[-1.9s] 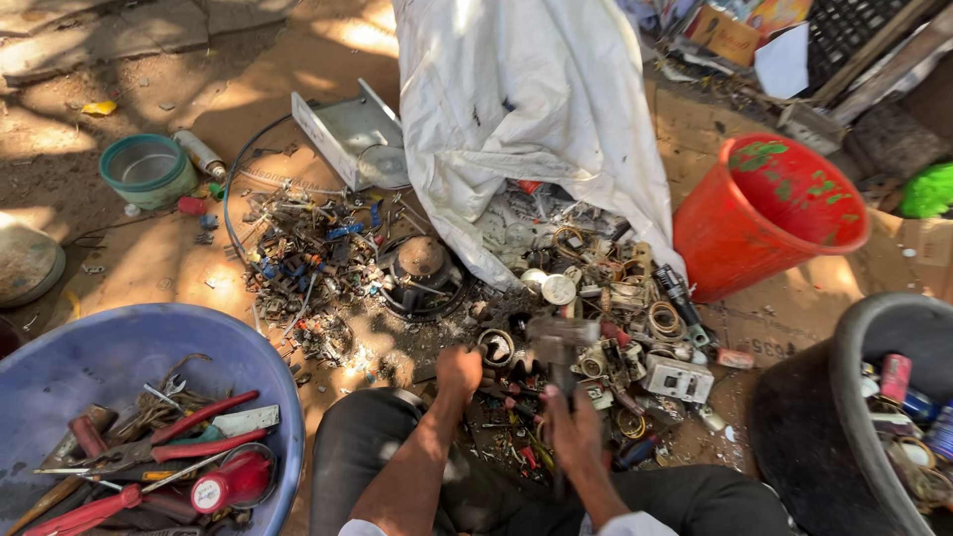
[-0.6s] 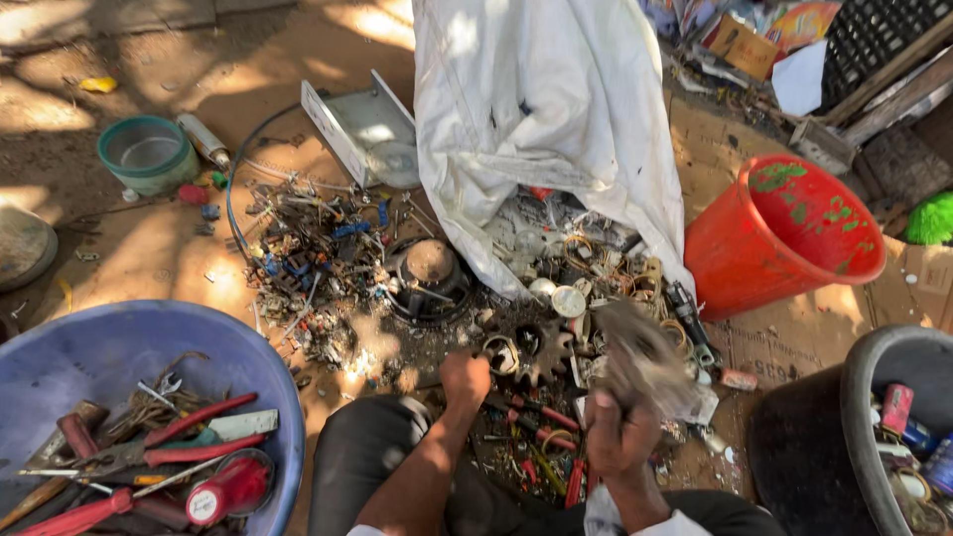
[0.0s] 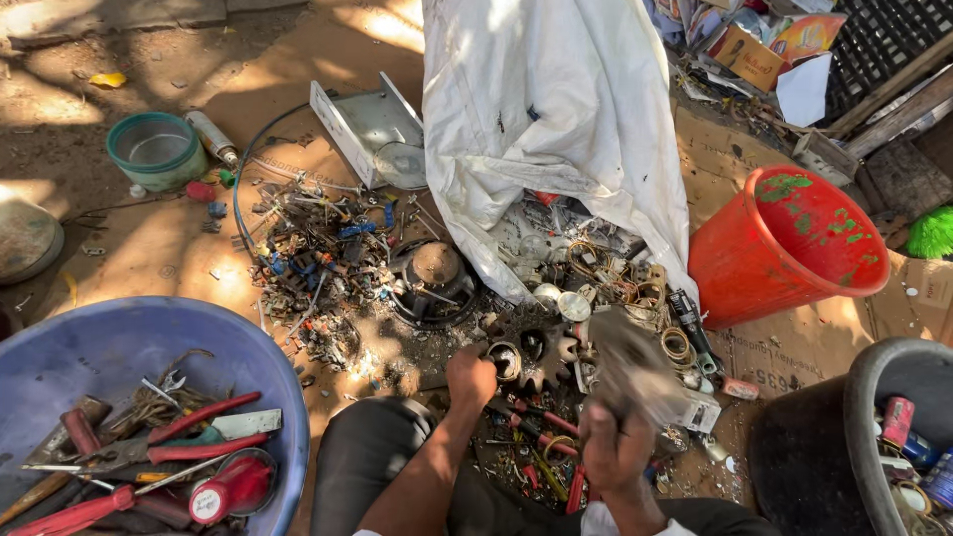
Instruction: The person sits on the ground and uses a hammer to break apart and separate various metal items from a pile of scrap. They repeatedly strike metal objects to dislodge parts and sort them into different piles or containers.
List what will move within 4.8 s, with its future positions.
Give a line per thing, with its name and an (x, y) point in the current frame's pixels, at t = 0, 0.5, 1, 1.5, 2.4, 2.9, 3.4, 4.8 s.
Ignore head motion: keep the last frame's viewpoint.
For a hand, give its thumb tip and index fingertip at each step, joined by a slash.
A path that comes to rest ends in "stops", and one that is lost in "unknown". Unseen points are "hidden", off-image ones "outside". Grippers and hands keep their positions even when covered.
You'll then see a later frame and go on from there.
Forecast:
steel hammer with dark handle: (628, 380) (592, 368) (533, 382) (668, 389) (537, 382) (555, 381) (539, 375) (541, 377)
left hand: (486, 362)/(485, 344) (485, 364)/(486, 358) (489, 360)/(466, 359) (494, 359)/(488, 363) (491, 360)/(485, 366) (495, 359)/(485, 352) (489, 365)/(485, 351) (492, 369)/(480, 339)
right hand: (596, 408)/(583, 410) (583, 396)/(581, 387) (531, 401)/(541, 420) (623, 422)/(603, 413) (544, 401)/(550, 406) (552, 400)/(543, 417) (561, 401)/(565, 410) (531, 396)/(542, 409)

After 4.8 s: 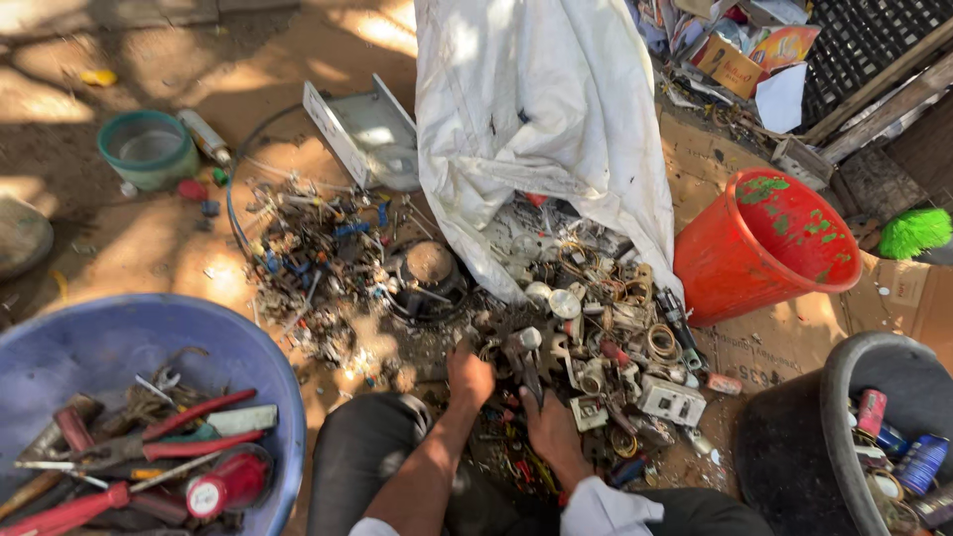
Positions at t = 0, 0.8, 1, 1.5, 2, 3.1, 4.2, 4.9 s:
steel hammer with dark handle: (532, 371) (546, 378) (539, 368) (518, 377) (558, 412) stops
left hand: (484, 364)/(471, 334) (485, 363)/(476, 369) (483, 366)/(480, 375) (485, 364)/(477, 379) (503, 358)/(496, 348) (483, 367)/(459, 367) (532, 398)/(530, 395) (514, 405)/(503, 382)
right hand: (522, 389)/(533, 402) (537, 394)/(536, 396) (532, 392)/(540, 416) (520, 383)/(527, 390) (538, 419)/(548, 416) (671, 356)/(671, 350) (561, 399)/(556, 393) (534, 414)/(544, 403)

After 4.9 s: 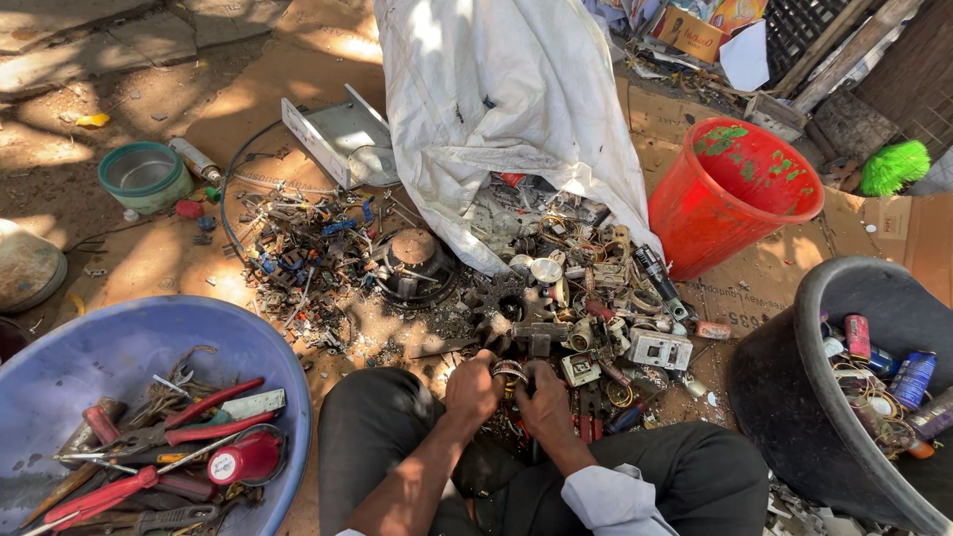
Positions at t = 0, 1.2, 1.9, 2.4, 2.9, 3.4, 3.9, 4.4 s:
steel hammer with dark handle: (536, 357) (536, 357) (536, 357) (525, 357) (617, 350) (645, 314) (534, 322) (521, 336)
brass threaded ring: (509, 372) (439, 271) (489, 344) (481, 331) (487, 332) stops
brass collar fitting: hidden (425, 319) (475, 376) hidden hidden hidden hidden hidden
left hand: (502, 375)/(490, 357) (418, 321)/(425, 317) (485, 349)/(480, 358) (477, 336)/(477, 348) (481, 338)/(477, 349) stops
right hand: (521, 380)/(529, 369) (450, 273)/(449, 269) (538, 364)/(542, 357) (523, 361)/(518, 372) (560, 346)/(552, 329) (597, 349)/(581, 333) (543, 346)/(538, 347) (519, 350)/(528, 368)

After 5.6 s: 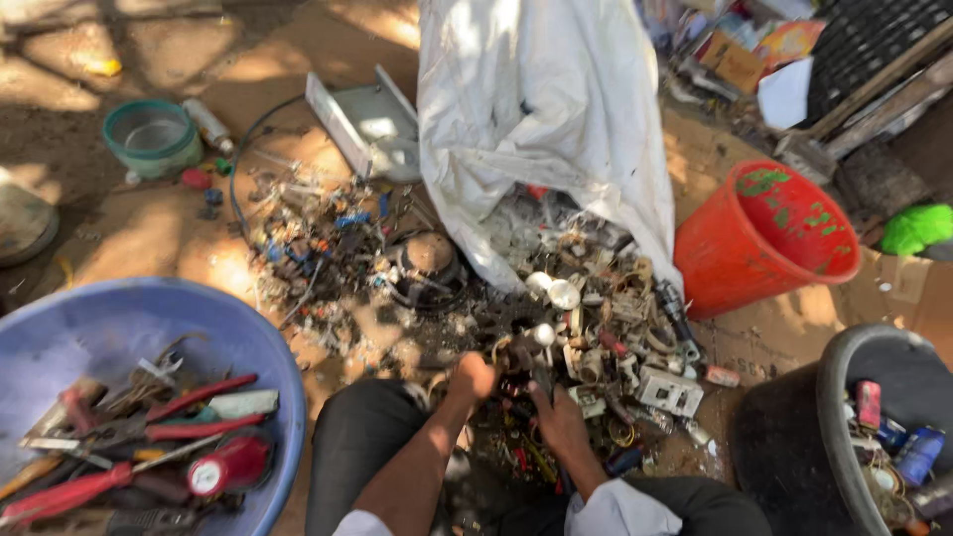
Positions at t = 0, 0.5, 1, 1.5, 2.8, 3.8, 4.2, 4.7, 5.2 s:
steel hammer with dark handle: (541, 368) (666, 418) (552, 377) (552, 373) (584, 361) (530, 372) (679, 415) (548, 374) (549, 382)
brass threaded ring: (506, 362) (511, 364) (504, 357) (504, 366) (508, 362) (504, 364) (508, 364) (505, 347) (536, 410)
left hand: (498, 367)/(488, 373) (498, 368)/(485, 375) (495, 369)/(487, 367) (491, 370)/(486, 354) (489, 368)/(491, 354) (487, 367)/(488, 358) (489, 361)/(483, 352) (488, 347)/(488, 336) (541, 403)/(534, 395)
right hand: (533, 391)/(541, 411) (599, 406)/(592, 382) (549, 399)/(547, 414) (555, 394)/(555, 388) (572, 391)/(565, 387) (532, 395)/(540, 410) (616, 418)/(604, 397) (550, 391)/(546, 405) (555, 394)/(544, 395)

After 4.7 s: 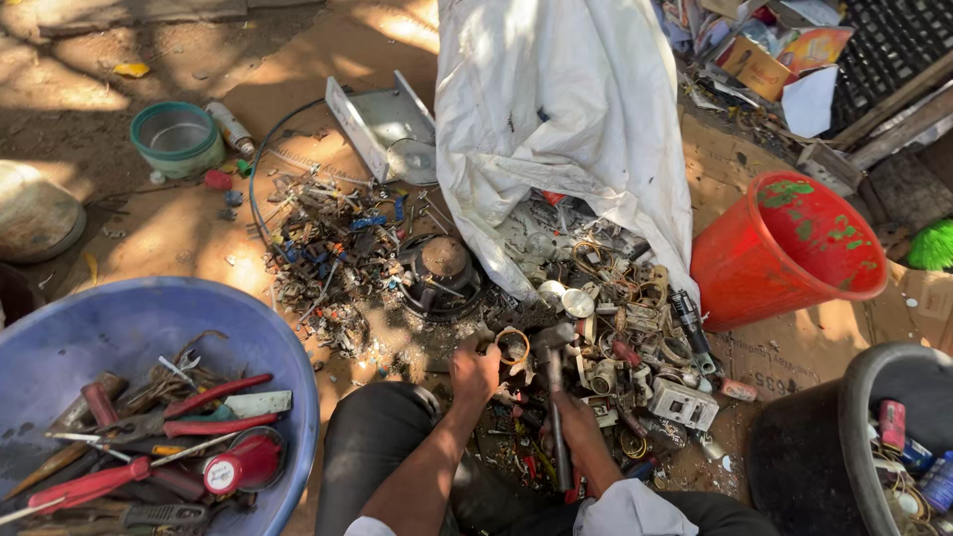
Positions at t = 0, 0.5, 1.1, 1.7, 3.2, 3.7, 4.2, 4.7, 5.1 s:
steel hammer with dark handle: (554, 375) (555, 383) (567, 374) (567, 374) (568, 389) (741, 457) (594, 365) (537, 387) (571, 376)
brass threaded ring: (511, 347) (541, 411) (558, 403) hidden hidden hidden hidden hidden hidden
brass collar fitting: hidden hidden (535, 440) (537, 408) (508, 362) stops
left hand: (494, 347)/(494, 335) (546, 404)/(540, 396) (485, 445)/(532, 404) (526, 397)/(539, 371) (500, 360)/(502, 368) (504, 356)/(503, 364) (497, 356)/(495, 352) stops
right hand: (555, 392)/(551, 406) (560, 395)/(549, 396) (563, 395)/(550, 392) (591, 416)/(586, 404) (560, 416)/(557, 427) (654, 453)/(630, 418) (596, 406)/(580, 431) (537, 410)/(538, 432) (571, 409)/(557, 433)

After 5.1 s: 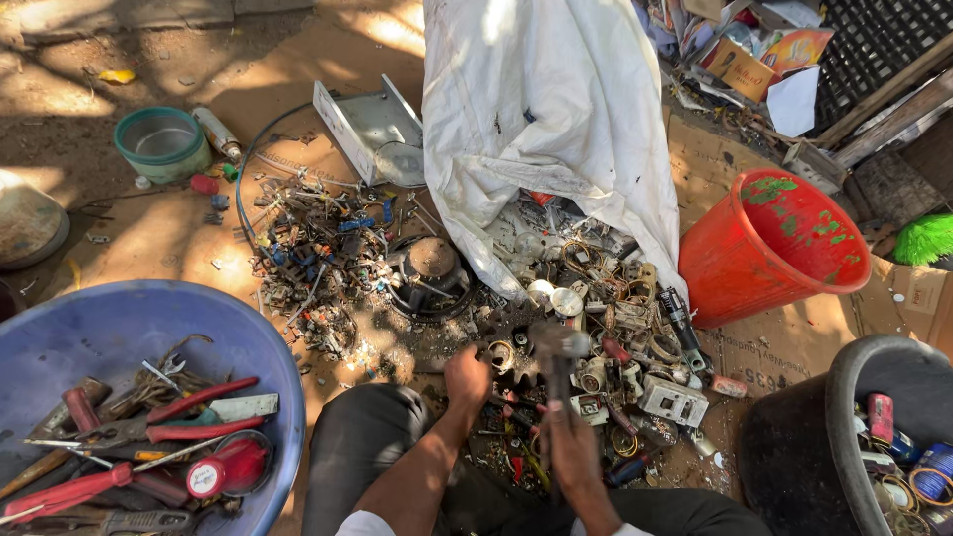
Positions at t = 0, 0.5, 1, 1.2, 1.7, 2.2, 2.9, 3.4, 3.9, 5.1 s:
steel hammer with dark handle: (558, 372) (536, 380) (680, 382) (634, 414) (621, 361) (554, 375) (538, 377) (713, 436) (605, 373) (564, 433)
brass collar fitting: (499, 356) (504, 362) (503, 358) (506, 362) (504, 360) (506, 361) (506, 359) (508, 359) (509, 363) (595, 391)
left hand: (490, 357)/(484, 352) (492, 355)/(489, 350) (490, 357)/(492, 351) (491, 359)/(495, 354) (494, 362)/(489, 355) (497, 355)/(489, 342) (494, 359)/(490, 357) (491, 361)/(493, 354) (491, 364)/(486, 362) (494, 380)/(490, 383)
right hand: (559, 406)/(545, 430) (539, 402)/(541, 435) (624, 425)/(599, 432) (575, 417)/(565, 408) (603, 411)/(585, 422) (555, 398)/(541, 419) (535, 406)/(540, 443) (627, 431)/(604, 417) (583, 414)/(565, 418) (617, 399)/(615, 398)

